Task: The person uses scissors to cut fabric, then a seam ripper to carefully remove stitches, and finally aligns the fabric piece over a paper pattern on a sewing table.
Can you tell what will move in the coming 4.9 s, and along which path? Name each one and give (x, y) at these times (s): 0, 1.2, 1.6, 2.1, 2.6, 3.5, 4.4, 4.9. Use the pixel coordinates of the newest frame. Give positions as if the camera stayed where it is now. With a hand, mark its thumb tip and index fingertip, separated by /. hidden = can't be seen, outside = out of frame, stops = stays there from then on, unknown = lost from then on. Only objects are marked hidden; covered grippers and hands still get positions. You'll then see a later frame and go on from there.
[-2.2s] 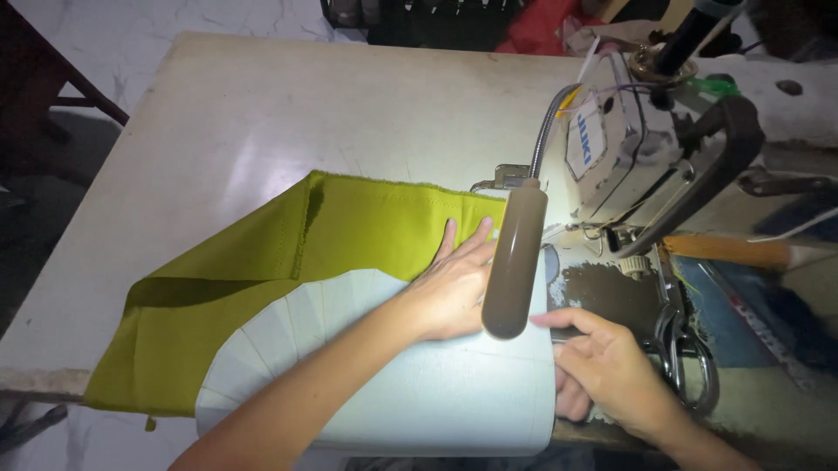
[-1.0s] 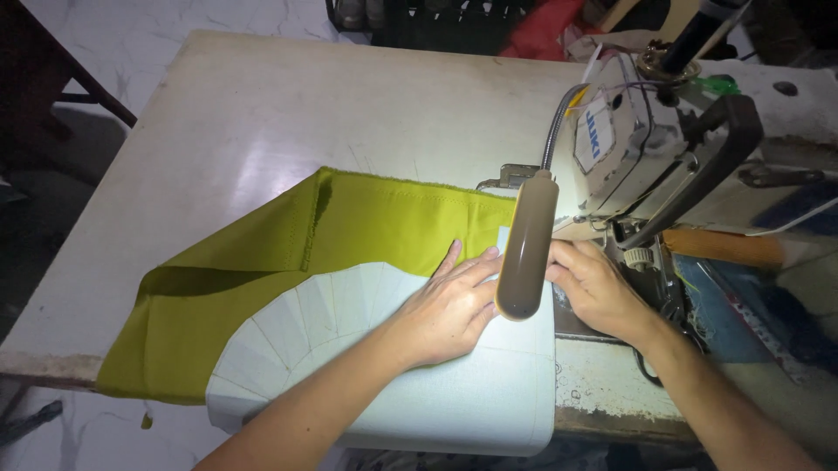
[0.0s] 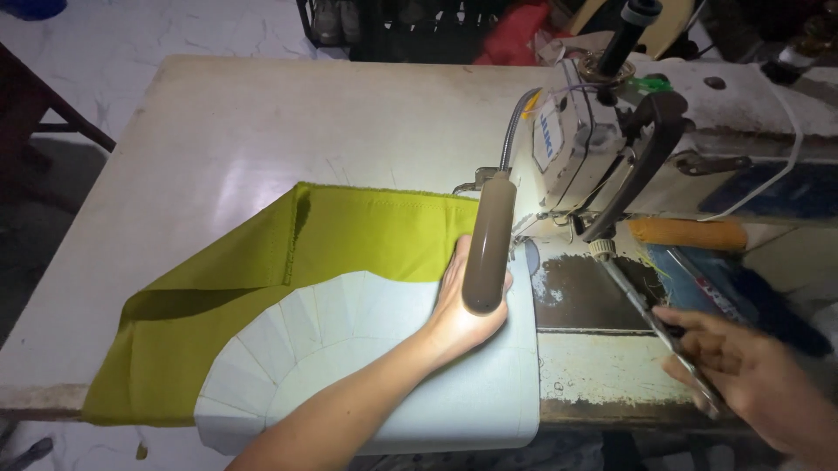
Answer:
metal scissors: (661, 334) (651, 311) stops
left hand: (496, 282)/(494, 274) (528, 287)/(522, 286) (473, 331)/(476, 297) (483, 344)/(484, 295) (481, 344)/(481, 293) (480, 343)/(475, 287) stops
right hand: (667, 368)/(656, 312) (539, 320)/(537, 297) (533, 303)/(535, 311) (512, 306)/(511, 291) (525, 309)/(505, 297) (500, 309)/(498, 308) (515, 300)/(511, 303) (567, 320)/(563, 340)

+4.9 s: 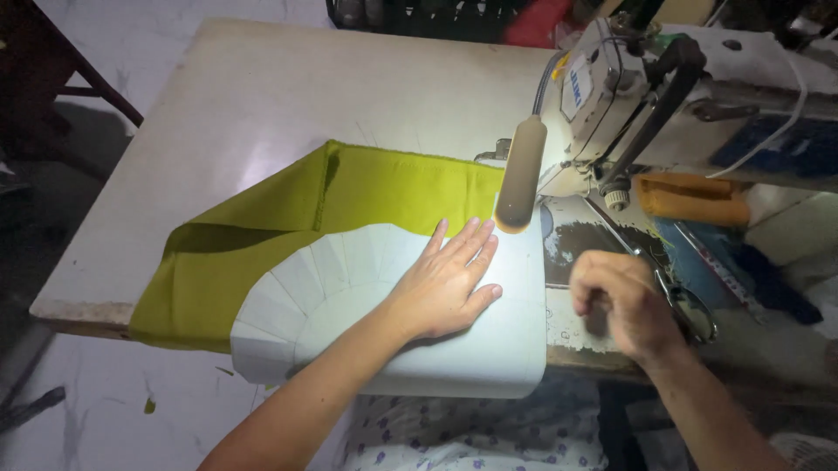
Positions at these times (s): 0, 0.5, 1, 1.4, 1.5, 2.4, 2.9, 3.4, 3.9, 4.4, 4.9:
green fabric: (313, 211) (315, 210) (334, 185) (310, 191) (297, 196) (297, 200) stops
white paper pattern: (397, 315) (400, 322) (407, 315) (391, 328) (379, 333) (382, 332) (379, 334) (380, 333) (395, 322) stops
left hand: (499, 292)/(493, 244) (507, 280)/(491, 278) (576, 229)/(519, 250) (439, 269)/(483, 229) (443, 277)/(482, 237) (443, 276)/(487, 237) (439, 275)/(475, 240) (455, 273)/(486, 237) (511, 347)/(530, 320) (511, 346)/(529, 321) (499, 342)/(520, 323)
right hand: (577, 275)/(572, 294) (514, 434)/(532, 398) (507, 349)/(501, 318) (530, 311)/(488, 302) (535, 285)/(520, 283) (525, 248)/(517, 239) (531, 269)/(535, 270) (543, 266)/(532, 262) (548, 265)/(533, 273) (555, 271)/(536, 274) (536, 270)/(537, 274)

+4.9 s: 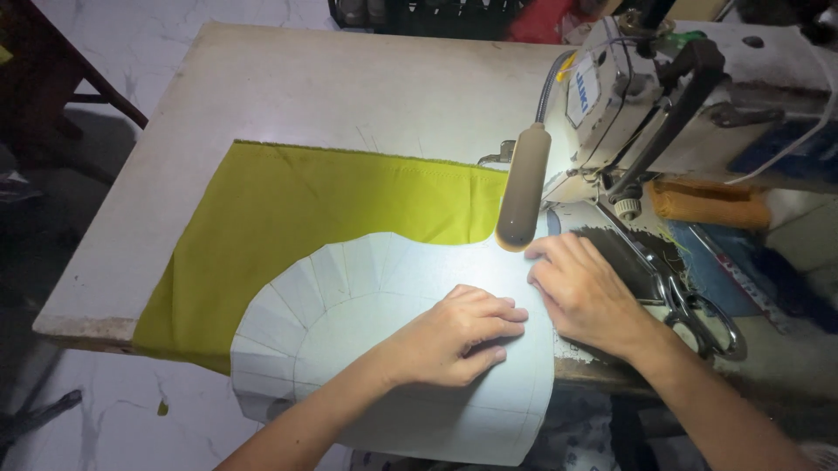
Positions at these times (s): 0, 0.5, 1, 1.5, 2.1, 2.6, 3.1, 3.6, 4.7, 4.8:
left hand: (503, 354)/(524, 335) (502, 351)/(521, 335) (500, 342)/(512, 335) (498, 337)/(510, 335) (496, 337)/(512, 336) (494, 338)/(507, 338) (491, 338)/(509, 338) (491, 331)/(508, 332) (503, 323)/(500, 316) (485, 331)/(500, 306)
right hand: (540, 278)/(542, 283) (572, 314)/(576, 324) (550, 301)/(553, 306) (542, 290)/(537, 298) (598, 400)/(590, 407) (554, 348)/(546, 362) (571, 364)/(565, 378) (576, 453)/(578, 463) (482, 406)/(462, 366) (487, 405)/(464, 353)

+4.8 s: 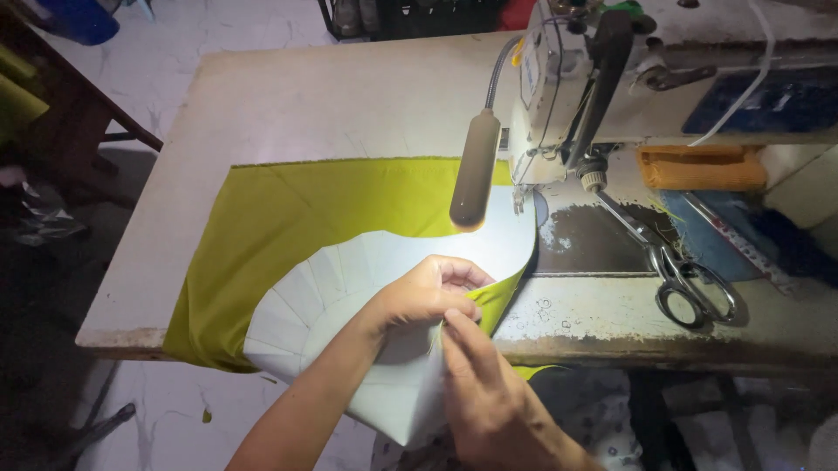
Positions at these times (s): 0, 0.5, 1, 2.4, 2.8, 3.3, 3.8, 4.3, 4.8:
white paper pattern: (388, 324) (390, 326) (387, 326) (389, 325) (388, 327) (392, 325) (396, 327) (404, 334) (405, 331)
left hand: (478, 316)/(493, 291) (462, 316)/(496, 288) (465, 314)/(494, 298) (476, 305)/(480, 301) (473, 308)/(479, 302) (471, 305)/(478, 301) (504, 319)/(500, 309) (486, 320)/(518, 293) (489, 309)/(530, 294)
right hand: (469, 382)/(445, 335) (529, 307)/(516, 313) (514, 300)/(499, 296) (502, 346)/(507, 354) (501, 312)/(498, 326) (554, 311)/(552, 304) (551, 266)/(540, 247) (561, 372)/(555, 328) (553, 340)/(548, 341)

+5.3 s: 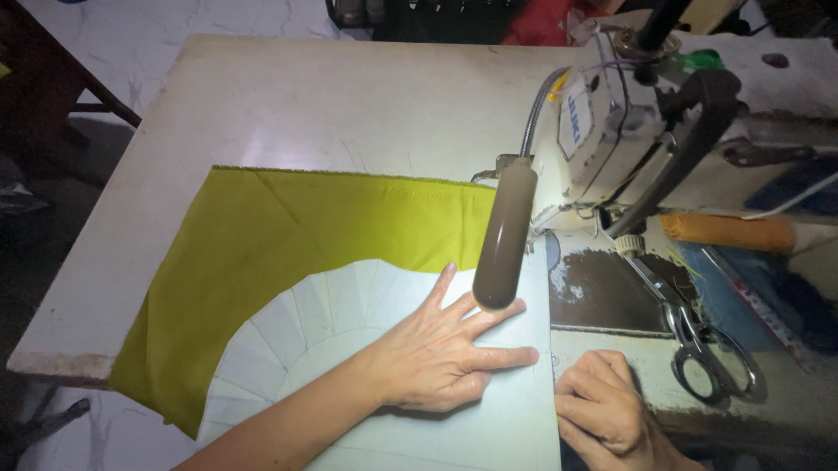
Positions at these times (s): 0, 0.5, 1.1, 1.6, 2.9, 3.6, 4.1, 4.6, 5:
green fabric: (266, 243) (265, 242) (269, 233) (270, 209) (270, 190) (283, 165) (275, 176) stops
white paper pattern: (389, 377) (386, 369) (393, 357) (397, 327) (391, 319) (398, 301) (389, 314) stops
left hand: (481, 377)/(537, 357) (482, 368)/(537, 350) (485, 347)/(545, 325) (492, 309)/(493, 317) (494, 325)/(530, 307) (494, 328)/(523, 301) (543, 455)/(544, 368) stops
right hand: (550, 409)/(560, 422) (545, 399)/(568, 418) (553, 373)/(582, 393) (551, 333)/(553, 341) (551, 342)/(545, 330) (568, 344)/(553, 315) (559, 290)/(528, 283) (547, 273)/(536, 281) (548, 280)/(537, 283)

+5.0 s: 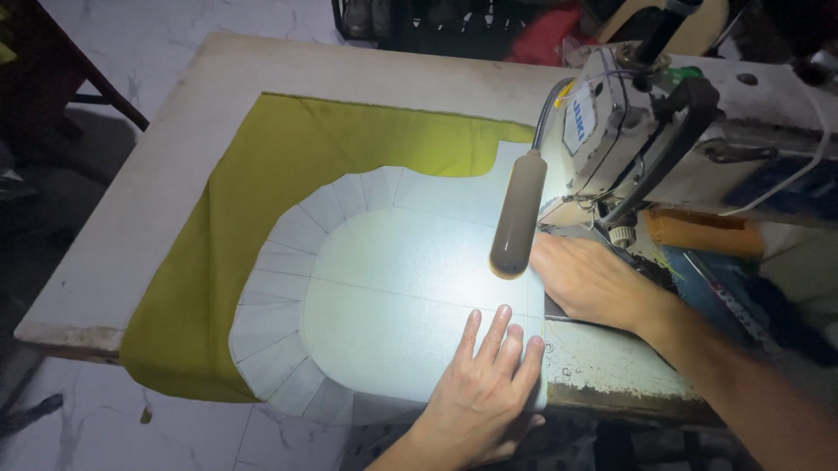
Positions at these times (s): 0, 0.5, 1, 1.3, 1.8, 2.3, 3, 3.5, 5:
left hand: (537, 425)/(539, 341) (554, 414)/(520, 370) (581, 418)/(519, 369) (538, 404)/(535, 359) (447, 341)/(488, 290) (435, 340)/(472, 293) (447, 349)/(488, 304) (441, 347)/(473, 297) (508, 319)/(520, 299)
right hand: (547, 268)/(537, 270) (547, 281)/(538, 294) (620, 409)/(634, 426) outside (548, 290)/(535, 284) (545, 294)/(533, 289) (534, 310)/(528, 314) (496, 379)/(498, 389) (549, 355)/(560, 356)

